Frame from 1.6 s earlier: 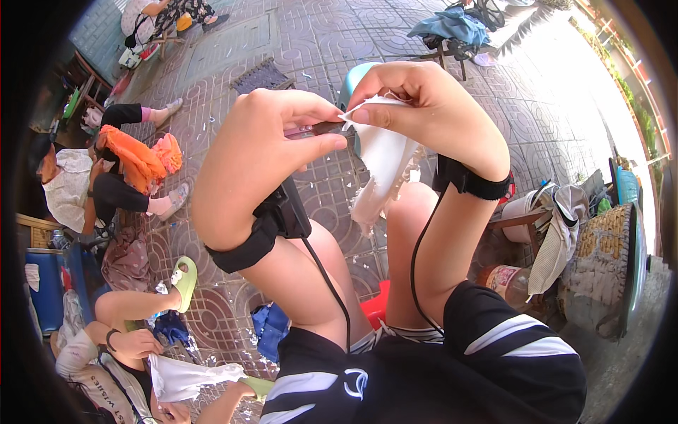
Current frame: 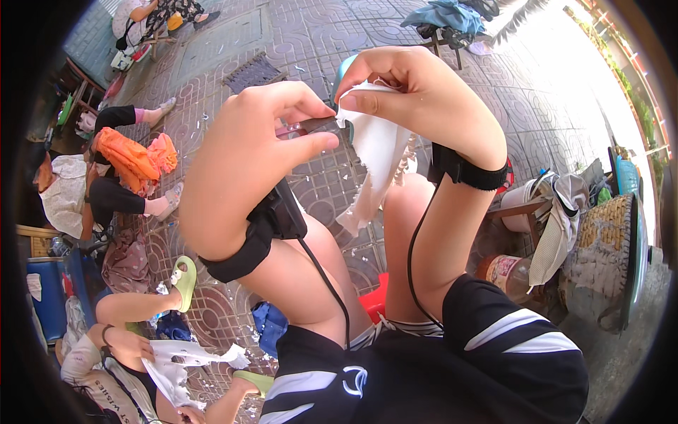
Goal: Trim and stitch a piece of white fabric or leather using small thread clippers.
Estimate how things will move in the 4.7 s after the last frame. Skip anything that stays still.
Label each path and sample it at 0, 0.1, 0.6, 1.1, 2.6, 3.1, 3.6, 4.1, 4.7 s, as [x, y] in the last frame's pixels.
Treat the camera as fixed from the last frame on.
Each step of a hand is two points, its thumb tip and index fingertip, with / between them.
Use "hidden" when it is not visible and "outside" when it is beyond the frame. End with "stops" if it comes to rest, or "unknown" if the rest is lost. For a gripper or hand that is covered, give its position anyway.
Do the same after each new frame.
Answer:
white fabric piece: [378, 148] [383, 150] [378, 149] [375, 154] [392, 156] [378, 154] [393, 155] [409, 144] [394, 144]
small metal thread clippers: [309, 126] [313, 126] [318, 124] [310, 127] [292, 94] [278, 87] [299, 85] [269, 92] [299, 90]
left hand: [328, 140]/[317, 113] [334, 142]/[321, 119] [335, 136]/[325, 123] [333, 139]/[325, 118] [321, 100]/[320, 89] [308, 87]/[296, 79] [314, 90]/[304, 81] [287, 93]/[293, 78] [315, 93]/[313, 84]
right hand: [349, 101]/[348, 95] [349, 101]/[349, 96] [349, 101]/[348, 98] [349, 100]/[348, 98] [356, 91]/[358, 82] [349, 98]/[348, 89] [358, 109]/[356, 99] [384, 80]/[386, 83] [365, 79]/[371, 79]

